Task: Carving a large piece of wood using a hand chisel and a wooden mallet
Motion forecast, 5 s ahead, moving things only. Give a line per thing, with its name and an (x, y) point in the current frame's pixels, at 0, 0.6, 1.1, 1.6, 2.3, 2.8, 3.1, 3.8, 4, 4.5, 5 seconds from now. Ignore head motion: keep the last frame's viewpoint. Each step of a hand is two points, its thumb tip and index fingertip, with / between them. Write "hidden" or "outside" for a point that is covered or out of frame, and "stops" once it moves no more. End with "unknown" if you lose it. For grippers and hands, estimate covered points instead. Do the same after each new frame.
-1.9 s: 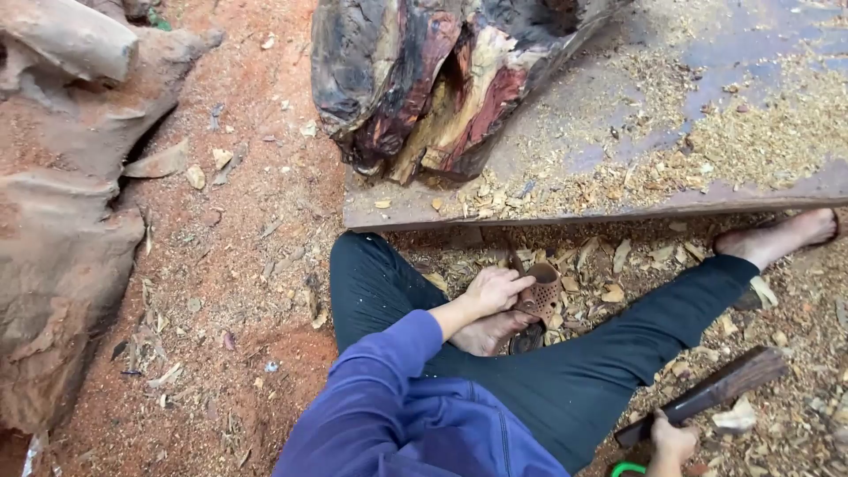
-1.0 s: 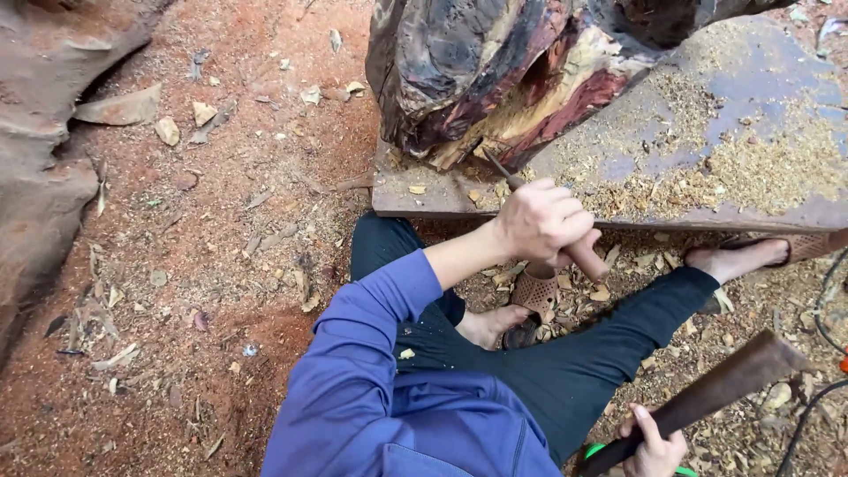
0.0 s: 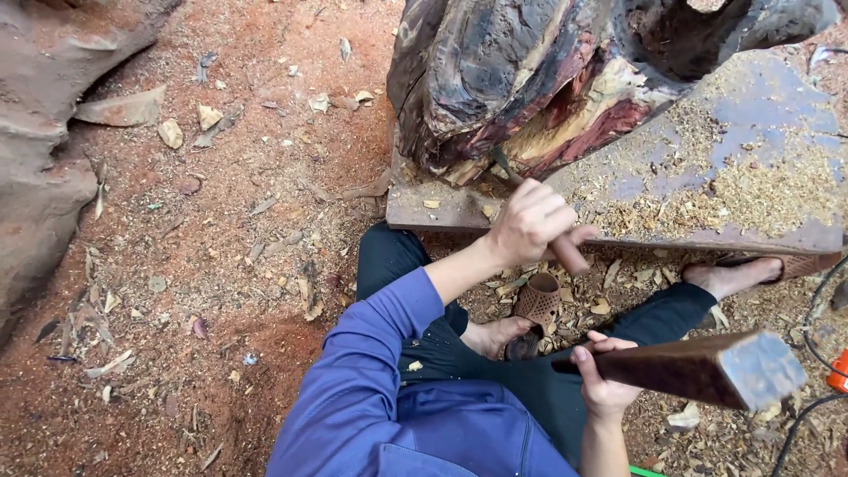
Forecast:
wooden-handled chisel: (542, 215) (539, 203) (541, 205) (547, 190) (572, 176) (516, 203) (537, 215) (566, 184) (562, 185) (530, 210) (545, 198)
dark wooden mallet: (678, 368) (580, 275) (578, 276) (625, 385) (649, 230) (628, 258) (653, 292) (633, 228) (687, 350) (653, 288) (680, 328)
left hand: (596, 231)/(560, 229) (591, 211)/(563, 207) (545, 224)/(554, 214) (600, 210)/(573, 211) (584, 204)/(594, 191) (546, 198)/(530, 201) (587, 229)/(571, 235) (580, 202)/(580, 189) (576, 204)/(580, 197) (572, 217)/(558, 225) (586, 202)/(575, 206)
right hand: (579, 350)/(601, 347) (543, 304)/(547, 302) (539, 296)/(543, 292) (556, 394)/(571, 392) (573, 281)/(583, 288) (560, 313)/(560, 319) (573, 334)/(580, 327) (582, 286)/(586, 301) (588, 295)/(605, 308) (571, 325)/(576, 320) (570, 298)/(585, 312)

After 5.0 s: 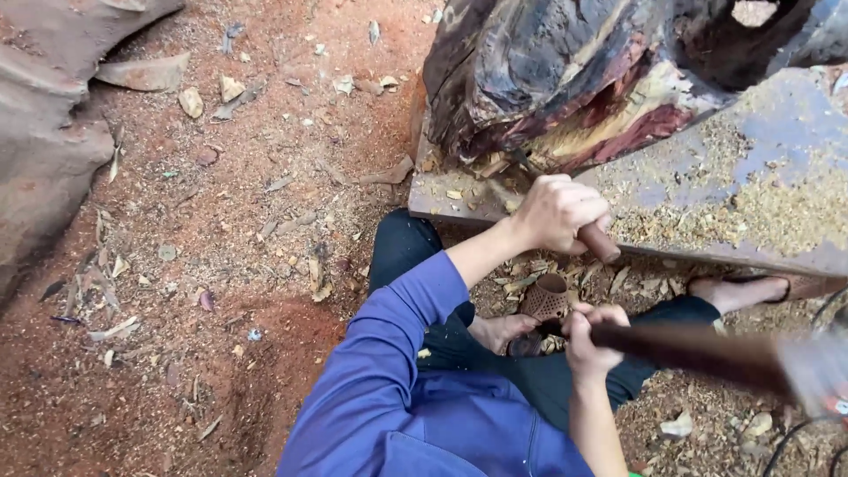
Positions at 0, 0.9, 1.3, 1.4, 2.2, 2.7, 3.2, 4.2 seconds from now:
wooden-handled chisel: (563, 208) (529, 235) (558, 226) (560, 228) (526, 280) (496, 273) (500, 232) (510, 234)
dark wooden mallet: (689, 350) (621, 312) (696, 404) (687, 416) (601, 317) (624, 333) (611, 356) (565, 335)
left hand: (606, 216)/(594, 219) (583, 237)/(556, 250) (613, 253)/(588, 248) (611, 253)/(590, 251) (572, 311)/(555, 309) (549, 290)/(524, 287) (526, 265)/(531, 252) (525, 258)/(534, 248)
right hand: (578, 310)/(593, 326) (552, 345)/(557, 342) (595, 369)/(614, 368) (594, 359)/(607, 364) (547, 357)/(553, 360) (563, 373)/(569, 373) (544, 395)/(541, 388) (522, 382)/(517, 375)

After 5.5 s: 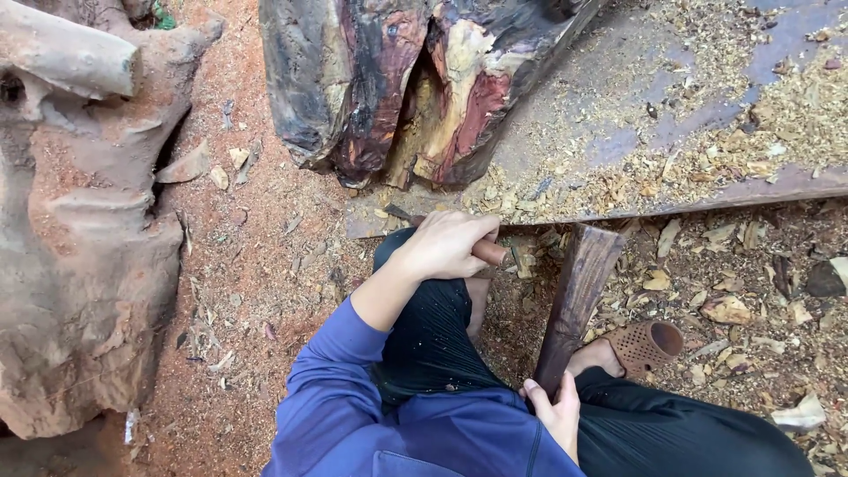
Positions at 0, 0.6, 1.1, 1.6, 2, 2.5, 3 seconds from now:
wooden-handled chisel: (447, 233) (448, 234) (437, 244) (438, 247) (437, 249) (466, 235) (472, 246)
dark wooden mallet: (571, 314) (612, 302) (608, 307) (578, 300) (581, 307) (608, 308) (820, 453)
left hand: (472, 259)/(480, 241) (470, 259)/(481, 242) (461, 272)/(469, 259) (468, 273)/(475, 258) (465, 271)/(474, 265) (493, 266)/(503, 256) (489, 284)/(508, 268)
right hand: (532, 387)/(540, 375) (563, 371)/(567, 363) (564, 373)/(564, 367) (569, 372)/(576, 351) (575, 370)/(575, 355) (598, 356)/(589, 350) (721, 412)/(744, 408)

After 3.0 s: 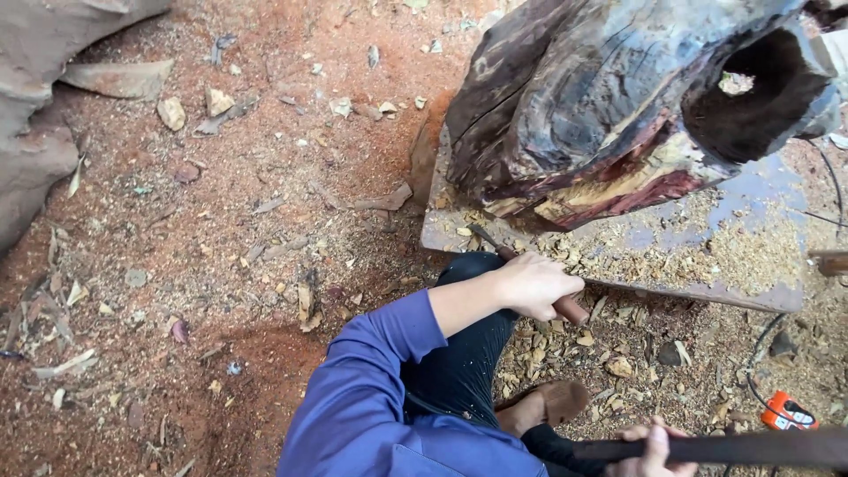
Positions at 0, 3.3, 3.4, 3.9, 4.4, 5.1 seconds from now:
wooden-handled chisel: (529, 274) (740, 144) (736, 151) (747, 137) (737, 133) (442, 361)
dark wooden mallet: (722, 449) (817, 244) (800, 134) (784, 288) (794, 273) (648, 350)
left hand: (540, 309)/(559, 299) (774, 141)/(749, 142) (776, 146)/(751, 148) (781, 135)/(754, 131) (768, 133)/(744, 132) (461, 353)/(451, 356)
right hand: (662, 429)/(674, 426) outside/(844, 203) (807, 225)/(818, 219) (780, 229)/(791, 211) (788, 234)/(818, 197) (636, 365)/(656, 341)

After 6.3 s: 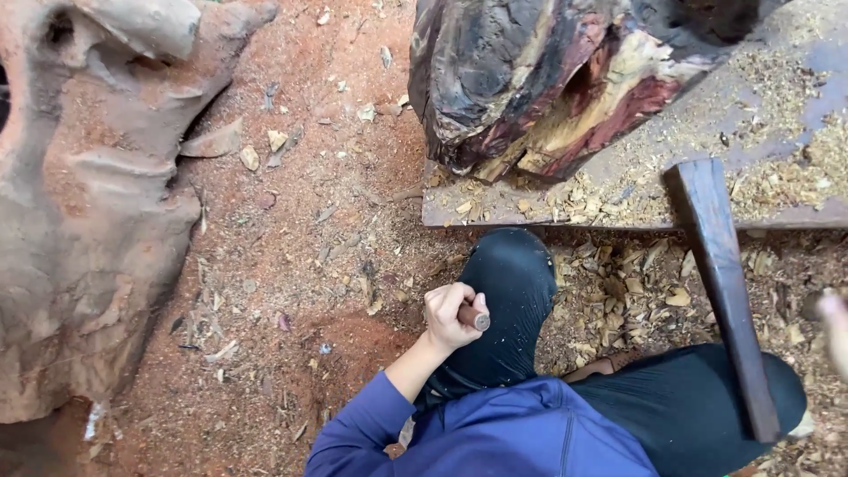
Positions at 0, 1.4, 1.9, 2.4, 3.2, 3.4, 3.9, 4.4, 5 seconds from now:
wooden-handled chisel: (461, 314) (592, 333) (583, 390) (557, 388) (554, 394) (553, 396) (708, 179) (477, 198) (420, 126)
dark wooden mallet: (725, 291) (725, 291) (725, 291) (725, 291) (692, 255) (688, 248) (766, 370) (828, 268) outside
large dark gnarled wood piece: (563, 64) (563, 64) (563, 64) (563, 64) (563, 64) (563, 64) (563, 64) (563, 64) outside
left hand: (478, 297)/(471, 304) (582, 366)/(578, 394) (554, 413)/(548, 441) (541, 386)/(552, 419) (630, 411)/(624, 402) (658, 373)/(650, 356) (785, 196)/(776, 189) (520, 169)/(496, 153) (474, 133)/(443, 102)
right hand: (814, 306)/(820, 295) (798, 386)/(779, 373) (785, 386)/(767, 371) (775, 389)/(764, 377) (696, 335)/(732, 288) (692, 330)/(714, 288) (708, 362)/(725, 356) (731, 278)/(753, 267) outside

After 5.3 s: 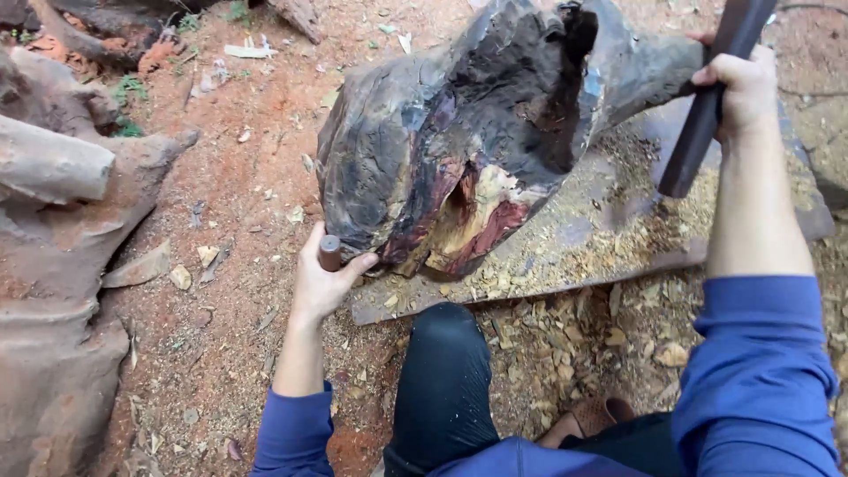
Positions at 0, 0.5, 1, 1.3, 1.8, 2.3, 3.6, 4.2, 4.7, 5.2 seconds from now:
wooden-handled chisel: (330, 254) (323, 225) (291, 257) (487, 399) (498, 397) (496, 391) (519, 279) (534, 267) (578, 234) (524, 309)
dark wooden mallet: (718, 80) (728, 269) (738, 462) (680, 472) (691, 442) (685, 434) hidden outside (648, 351) hidden
large dark gnarled wood piece: (477, 133) (510, 192) (503, 215) stops
left hand: (379, 259)/(355, 222) (378, 247)/(365, 196) (320, 240)/(312, 239) (543, 444)/(522, 424) (555, 442)/(532, 426) (548, 430)/(528, 419) (580, 312)/(555, 291) (583, 281)/(572, 258) (635, 242)/(609, 209) (559, 319)/(571, 308)

